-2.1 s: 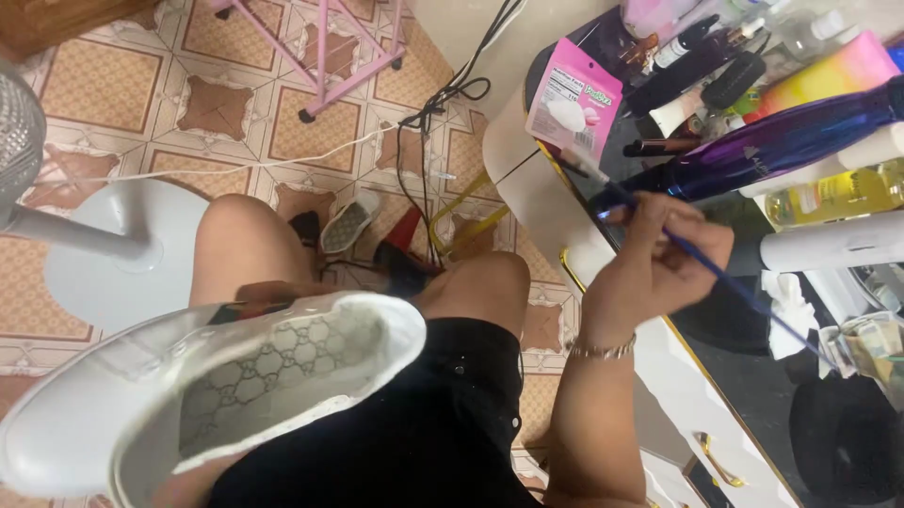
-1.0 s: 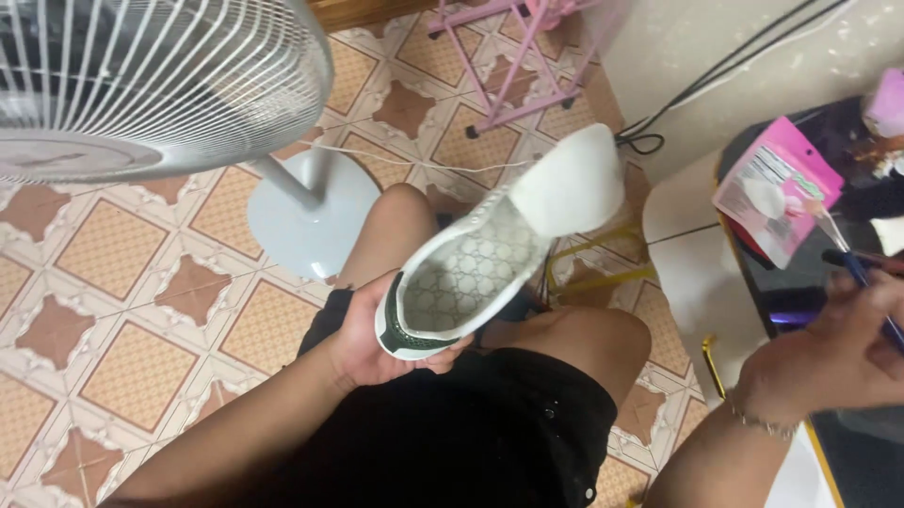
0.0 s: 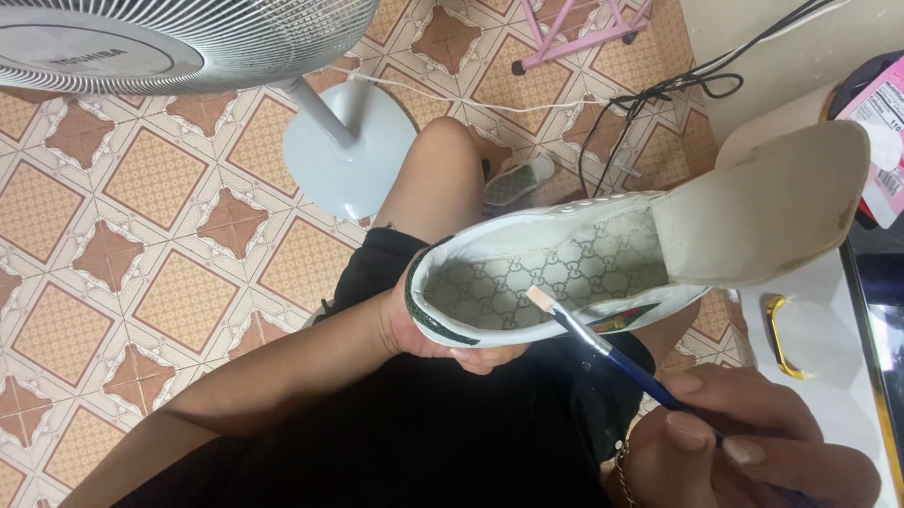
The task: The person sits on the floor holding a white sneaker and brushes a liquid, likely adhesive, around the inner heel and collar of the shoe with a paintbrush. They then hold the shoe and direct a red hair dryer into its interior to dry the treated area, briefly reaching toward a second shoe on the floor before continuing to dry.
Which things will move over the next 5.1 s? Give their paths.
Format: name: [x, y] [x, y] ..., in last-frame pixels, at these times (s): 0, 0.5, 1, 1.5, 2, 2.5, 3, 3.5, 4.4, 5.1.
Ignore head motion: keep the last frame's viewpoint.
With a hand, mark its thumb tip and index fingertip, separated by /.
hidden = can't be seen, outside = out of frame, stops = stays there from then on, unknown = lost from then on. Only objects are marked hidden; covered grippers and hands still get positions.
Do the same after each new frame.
white sneaker with green heel: [572, 271] [566, 261] [594, 278] [610, 290] [579, 310] [583, 314] [570, 310] [570, 311] [385, 234] [319, 224]
blue paintbrush: [671, 404] [648, 431] [624, 419] [617, 424] [629, 398] [628, 405] [654, 397] [649, 403] outside outside
left hand: [476, 231]/[540, 315] [472, 244]/[531, 322] [483, 251]/[533, 268] [494, 250]/[535, 261] [499, 253]/[526, 313] [500, 251]/[543, 294] [501, 252]/[538, 291] [498, 255]/[540, 281] [338, 228]/[385, 242] [212, 184]/[259, 176]
right hand: [700, 383]/[749, 412] [666, 429]/[722, 433] [633, 401]/[699, 410] [644, 405]/[700, 429] [642, 395]/[698, 418] [629, 396]/[684, 418] [669, 395]/[707, 400] [655, 393]/[696, 403] outside outside

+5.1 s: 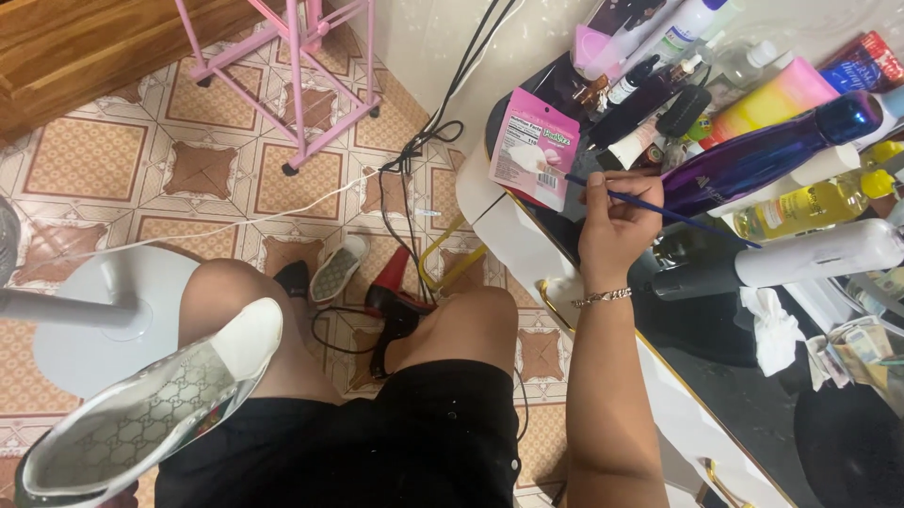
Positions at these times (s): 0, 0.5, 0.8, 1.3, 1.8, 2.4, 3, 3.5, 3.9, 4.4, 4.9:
white sneaker with green heel: [148, 409] [177, 371] [213, 344] [255, 357] [248, 444] [220, 476] [202, 492] [197, 496] [196, 497] [189, 502] [184, 507]
blue paintbrush: [647, 206] [658, 203] [698, 198] [540, 290] [457, 396] [431, 414] [434, 413] [412, 448] [406, 453] [390, 465] [387, 462]
left hand: outside/[46, 402] [15, 447]/[81, 402] [74, 393]/[113, 347] [99, 358]/[167, 316] [75, 417]/[160, 371] [46, 447]/[142, 387] [24, 463]/[132, 405] [19, 473]/[133, 408] [16, 475]/[131, 410] [8, 486]/[125, 415] outside/[119, 419]
right hand: [596, 176]/[617, 187] [605, 172]/[625, 182] [631, 154]/[652, 167] [564, 290]/[577, 285] [454, 388]/[477, 385] [415, 404]/[454, 377] [424, 389]/[434, 405] [399, 414]/[401, 443] [393, 417]/[375, 475] [389, 421]/[347, 500] [389, 408]/[336, 490]

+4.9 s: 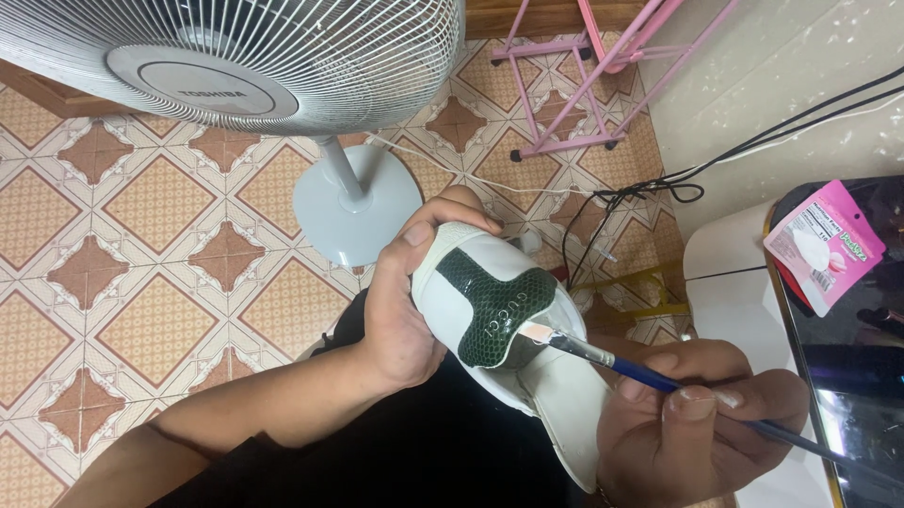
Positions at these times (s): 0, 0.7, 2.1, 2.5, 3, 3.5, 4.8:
blue paintbrush: [685, 394] [687, 396] [705, 408] [703, 404] [704, 407] [709, 401] [724, 369]
left hand: [417, 229]/[487, 235] [416, 230]/[483, 234] [431, 230]/[487, 230] [432, 230]/[489, 231] [433, 231]/[493, 232] [431, 234]/[492, 235] [431, 203]/[483, 233]
right hand: [663, 359]/[679, 382] [675, 366]/[699, 381] [713, 385]/[772, 393] [706, 371]/[767, 388] [718, 380]/[779, 392] [700, 377]/[774, 386] [695, 349]/[753, 362]

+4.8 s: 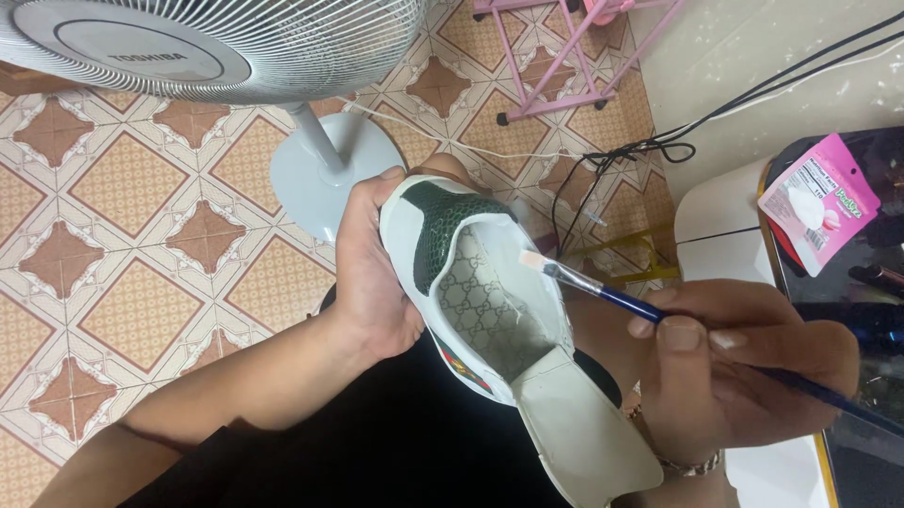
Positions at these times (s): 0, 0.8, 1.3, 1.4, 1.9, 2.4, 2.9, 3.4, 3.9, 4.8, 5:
white sneaker with green heel: [487, 310] [489, 306] [477, 287] [480, 289] [474, 279] [469, 276] [467, 278] [466, 275] [465, 281] [469, 298] [473, 301]
blue paintbrush: [713, 340] [720, 354] [695, 382] [668, 382] [622, 386] [602, 381] [600, 385] [592, 384] [595, 378] stops
left hand: [401, 173]/[458, 204] [406, 176]/[459, 211] [394, 173]/[457, 206] [393, 173]/[455, 207] [386, 170]/[434, 208] [386, 170]/[433, 208] [386, 174]/[435, 208] [382, 173]/[434, 196] [382, 180]/[430, 205] [391, 185]/[445, 194] [395, 185]/[450, 196]
right hand: [684, 321]/[744, 332] [687, 315]/[745, 336] [668, 345]/[734, 363] [621, 348]/[677, 364] [582, 346]/[612, 375] [570, 364]/[609, 386] [570, 361]/[594, 383] [559, 359]/[586, 378] [566, 361]/[594, 380] [547, 332]/[570, 351] [540, 336]/[573, 349]

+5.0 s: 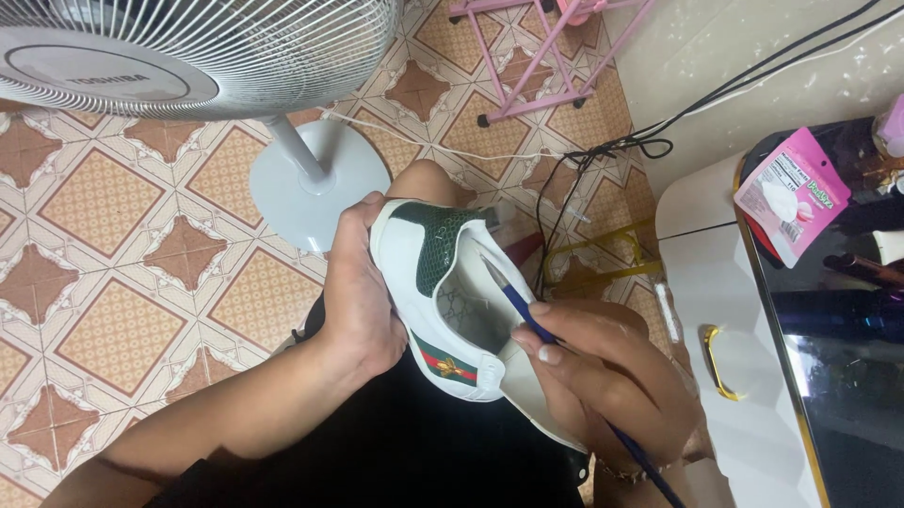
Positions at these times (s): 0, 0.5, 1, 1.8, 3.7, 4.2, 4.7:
white sneaker with green heel: [455, 308] [458, 308] [457, 305] [458, 310] [447, 310] [431, 314] [489, 341]
blue paintbrush: [579, 378] [612, 372] [618, 376] [625, 381] hidden hidden [765, 389]
left hand: [370, 199]/[425, 206] [369, 200]/[428, 209] [367, 196]/[421, 209] [369, 197]/[426, 211] [307, 169]/[371, 183] [284, 164]/[354, 191] [400, 197]/[457, 213]
right hand: [519, 339]/[548, 350] [542, 323]/[579, 338] [536, 328]/[582, 339] [553, 324]/[602, 338] unknown

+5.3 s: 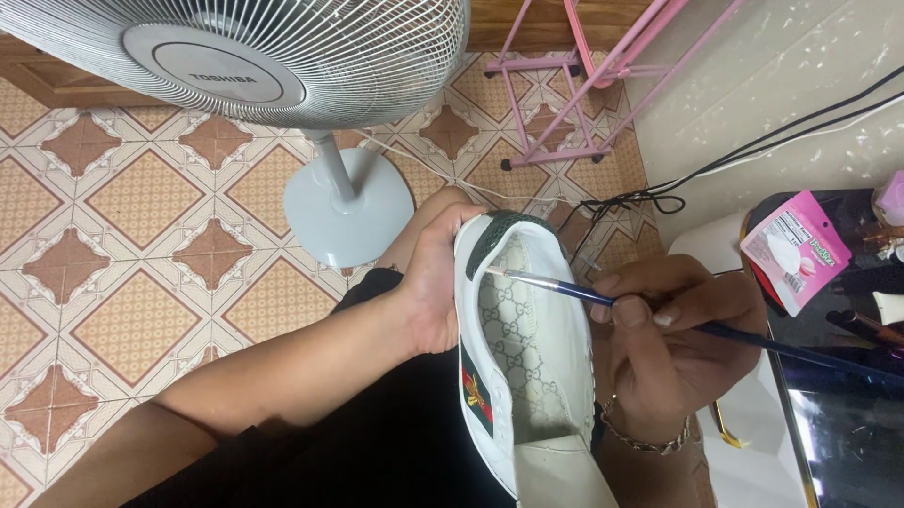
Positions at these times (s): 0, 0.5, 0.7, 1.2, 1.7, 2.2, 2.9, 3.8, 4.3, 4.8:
blue paintbrush: [685, 322] [696, 317] [700, 326] [717, 321] [717, 327] [728, 362] [726, 372] [724, 369] [721, 377] [761, 397]
left hand: [480, 209]/[514, 241] [486, 211]/[520, 244] [491, 214]/[529, 251] [488, 213]/[528, 246] [487, 214]/[529, 248] [482, 213]/[520, 243] [477, 213]/[520, 243] [469, 217]/[508, 244] [479, 217]/[526, 246] [473, 223]/[521, 249]
right hand: [629, 292]/[679, 304] [649, 288]/[705, 301] [640, 296]/[698, 306] [666, 286]/[715, 309] [668, 289]/[713, 314] [674, 299]/[732, 333] [676, 305]/[724, 337] [681, 305]/[727, 336] [674, 315]/[724, 349] [734, 347]/[771, 377]

